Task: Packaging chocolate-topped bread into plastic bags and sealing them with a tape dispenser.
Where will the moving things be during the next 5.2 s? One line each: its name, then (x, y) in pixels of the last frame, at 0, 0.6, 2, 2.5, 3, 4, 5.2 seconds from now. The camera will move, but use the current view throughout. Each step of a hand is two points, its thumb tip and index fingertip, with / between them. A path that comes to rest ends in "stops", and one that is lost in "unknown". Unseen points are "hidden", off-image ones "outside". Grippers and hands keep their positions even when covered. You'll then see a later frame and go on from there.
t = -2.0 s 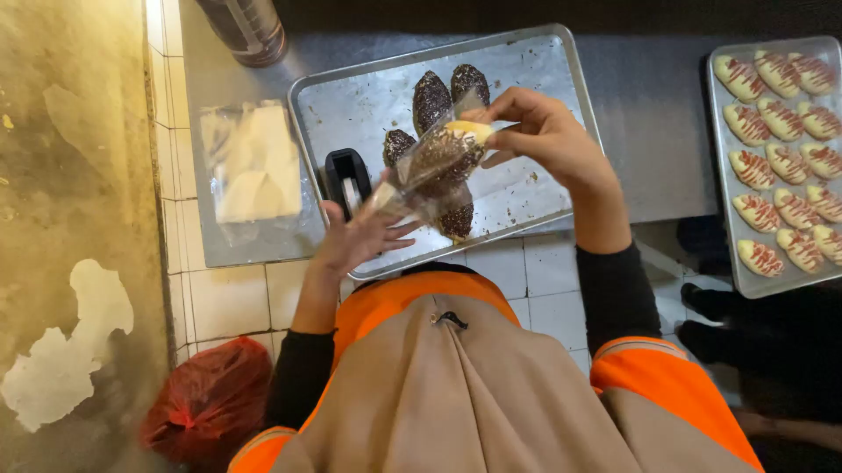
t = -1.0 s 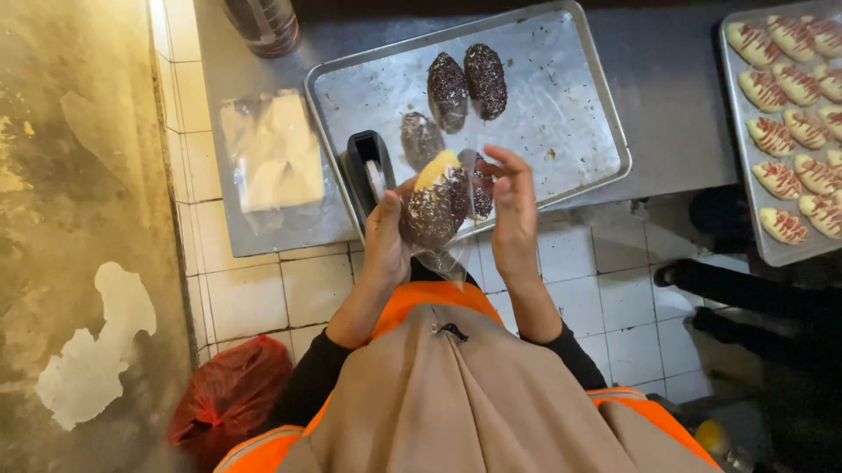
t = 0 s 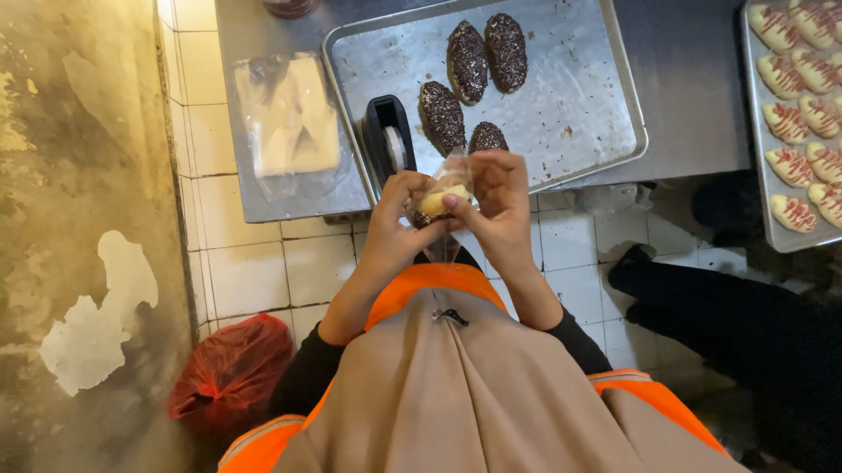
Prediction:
chocolate-topped oval bread: (441, 206) (432, 234) (417, 253) (347, 232) (352, 246) (400, 274) hidden
clear plastic bag: (442, 205) (433, 237) (418, 256) (350, 236) (354, 251) (404, 270) hidden
left hand: (450, 224)/(428, 186) (420, 204)/(419, 187) (390, 232)/(405, 215) (334, 228)/(334, 218) (325, 238)/(329, 231) (367, 236)/(384, 241) (304, 159)/(286, 138)
right hand: (449, 198)/(477, 157) (440, 209)/(436, 187) (433, 196)/(430, 205) (426, 157)/(420, 179) (412, 216)/(419, 224) (413, 294)/(420, 255) unknown

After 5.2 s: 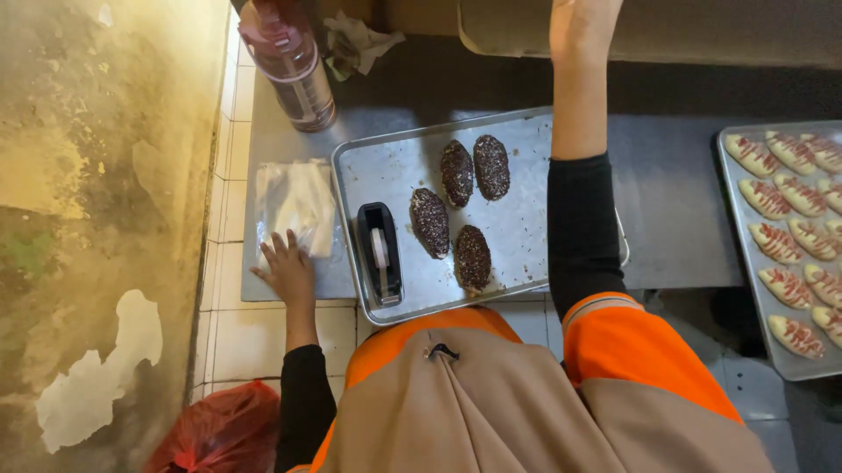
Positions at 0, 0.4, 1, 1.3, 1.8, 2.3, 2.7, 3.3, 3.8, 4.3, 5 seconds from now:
clear plastic bag: hidden (265, 184) (426, 214) (475, 219) (549, 254) (598, 221) (588, 238) (511, 251) (335, 281) (300, 283) (348, 272)
left hand: (302, 249)/(289, 229) (292, 228)/(273, 205) (394, 185)/(387, 159) (435, 202)/(435, 198) (522, 233)/(527, 231) (562, 300)/(581, 295) (563, 298)/(570, 289) (497, 309)/(485, 217) (304, 265)/(295, 236) (242, 275)/(249, 252) (292, 266)/(314, 253)

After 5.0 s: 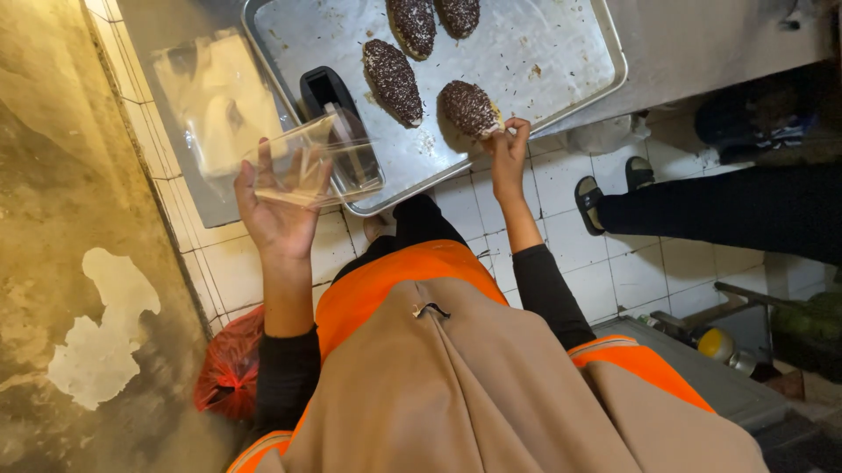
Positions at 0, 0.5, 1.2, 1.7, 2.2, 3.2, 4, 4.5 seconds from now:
chocolate-topped oval bread: (470, 109) (481, 95) (327, 144) (312, 188) (357, 181) (366, 185) (348, 230) (353, 226)
clear plastic bag: (313, 160) (321, 158) (313, 151) (315, 174) (355, 182) (358, 170) (351, 229) (366, 227)
left hand: (242, 167)/(264, 146) (258, 164)/(272, 147) (263, 181)/(279, 148) (263, 203)/(295, 167) (287, 239)/(310, 168) (313, 185)/(333, 150) (350, 206)/(323, 197) (359, 216)/(340, 194)
right hand: (498, 130)/(506, 123) (556, 83)/(551, 68) (346, 119)/(347, 103) (386, 217)/(332, 117) (403, 132)/(363, 106) (423, 191)/(434, 140) (371, 220)/(364, 178) (365, 211)/(358, 203)

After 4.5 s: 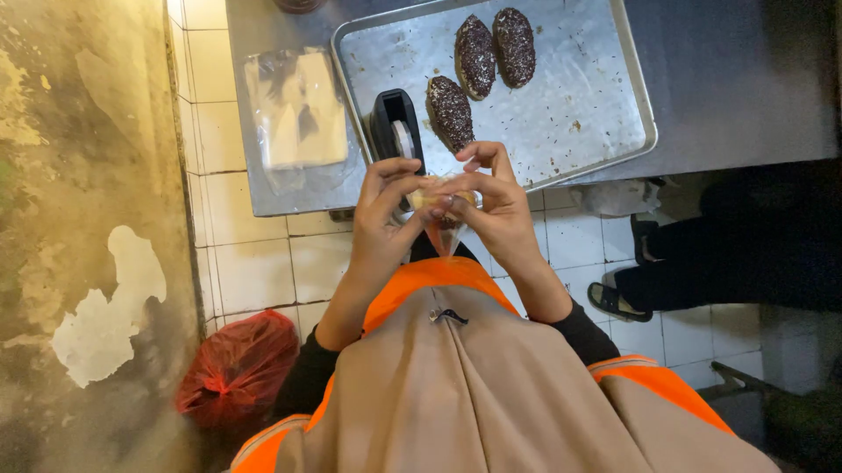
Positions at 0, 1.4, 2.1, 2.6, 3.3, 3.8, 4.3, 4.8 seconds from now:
chocolate-topped oval bread: (441, 208) (447, 232) (420, 224) (346, 214) (356, 217) (407, 231) (438, 131) outside
clear plastic bag: (442, 215) (447, 237) (420, 230) (344, 223) (356, 218) (406, 227) (435, 140) outside
left hand: (437, 205)/(426, 181) (431, 199)/(429, 202) (373, 198)/(398, 190) (311, 194)/(314, 195) (311, 199)/(321, 195) (380, 203)/(387, 213) (376, 106)/(406, 95) (312, 95)/(279, 74)
right hand: (444, 201)/(441, 192) (457, 194)/(454, 176) (438, 177)/(431, 179) (420, 166)/(420, 183) (431, 210)/(439, 212) (417, 237)/(427, 235) (475, 200)/(462, 112) outside

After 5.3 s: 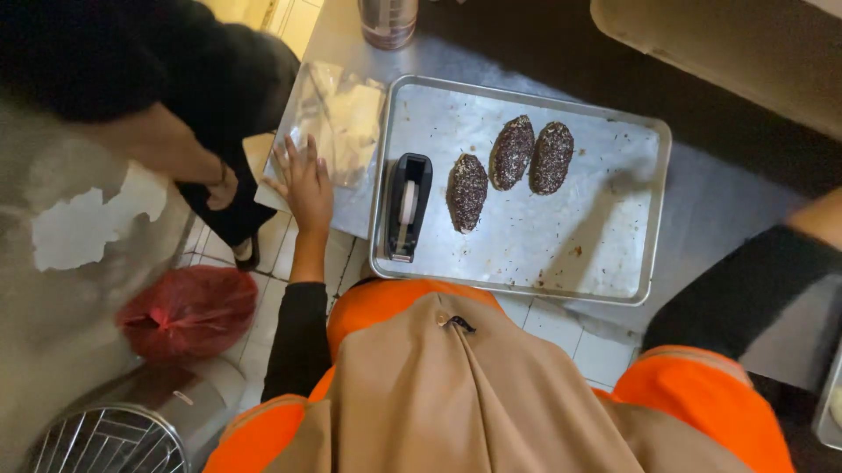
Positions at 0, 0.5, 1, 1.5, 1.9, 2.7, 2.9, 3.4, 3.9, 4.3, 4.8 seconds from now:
chocolate-topped oval bread: (551, 158) (551, 158) (551, 158) (551, 158) (551, 158) (551, 158) (551, 158) (551, 158) (551, 158) (582, 164) (615, 193)
clear plastic bag: (316, 125) (452, 179) (544, 259) (593, 293) (622, 228) (571, 214) (513, 211) (432, 149) (407, 161) (420, 155) (470, 170)
left hand: (326, 163)/(316, 136) (471, 218)/(465, 182) (516, 220)/(514, 221) (570, 256)/(580, 252) (556, 303)/(587, 304) (519, 313)/(538, 265) (520, 220)/(505, 147) (398, 116)/(384, 89) (370, 130)/(363, 109) (387, 127)/(396, 118) (423, 136)/(428, 131)
right hand: outside (506, 181)/(500, 163) (578, 277)/(597, 268) (585, 317)/(603, 301) (612, 313)/(602, 274) (572, 255)/(608, 225) (505, 251)/(545, 216) (537, 213)/(557, 205) (541, 190)/(557, 188) (583, 191)/(597, 186) (673, 221)/(687, 197)

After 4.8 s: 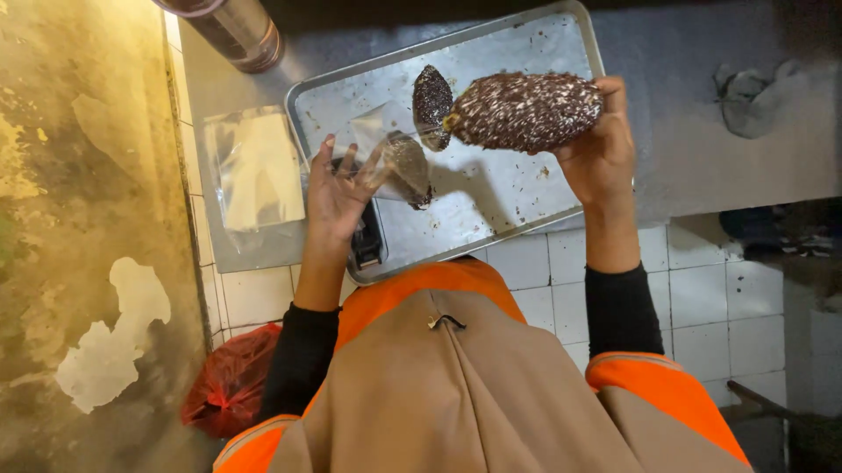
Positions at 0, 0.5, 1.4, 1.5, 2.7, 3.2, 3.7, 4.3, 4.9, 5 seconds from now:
chocolate-topped oval bread: (526, 112) (429, 133) (401, 163) (401, 206) (411, 189) (440, 171) (488, 220) (484, 215) (450, 237) (455, 233)
clear plastic bag: (388, 155) (384, 159) (374, 191) (345, 242) (396, 182) (438, 152) (493, 237) (487, 225) (450, 249) (457, 244)
left hand: (322, 148)/(332, 138) (324, 154)/(335, 141) (246, 204)/(325, 175) (253, 220)/(339, 170) (315, 176)/(375, 146) (397, 151)/(429, 143) (479, 192)/(472, 176) (483, 241)/(485, 202) (442, 196)/(444, 183) (450, 198)/(453, 186)
right hand: (591, 114)/(593, 83) (463, 122)/(445, 102) (420, 143)/(406, 136) (427, 177)/(405, 172) (432, 133)/(424, 145) (526, 138)/(522, 121) (500, 229)/(506, 199) (480, 230)/(489, 207) (452, 210)/(468, 208) (460, 210)/(470, 192)

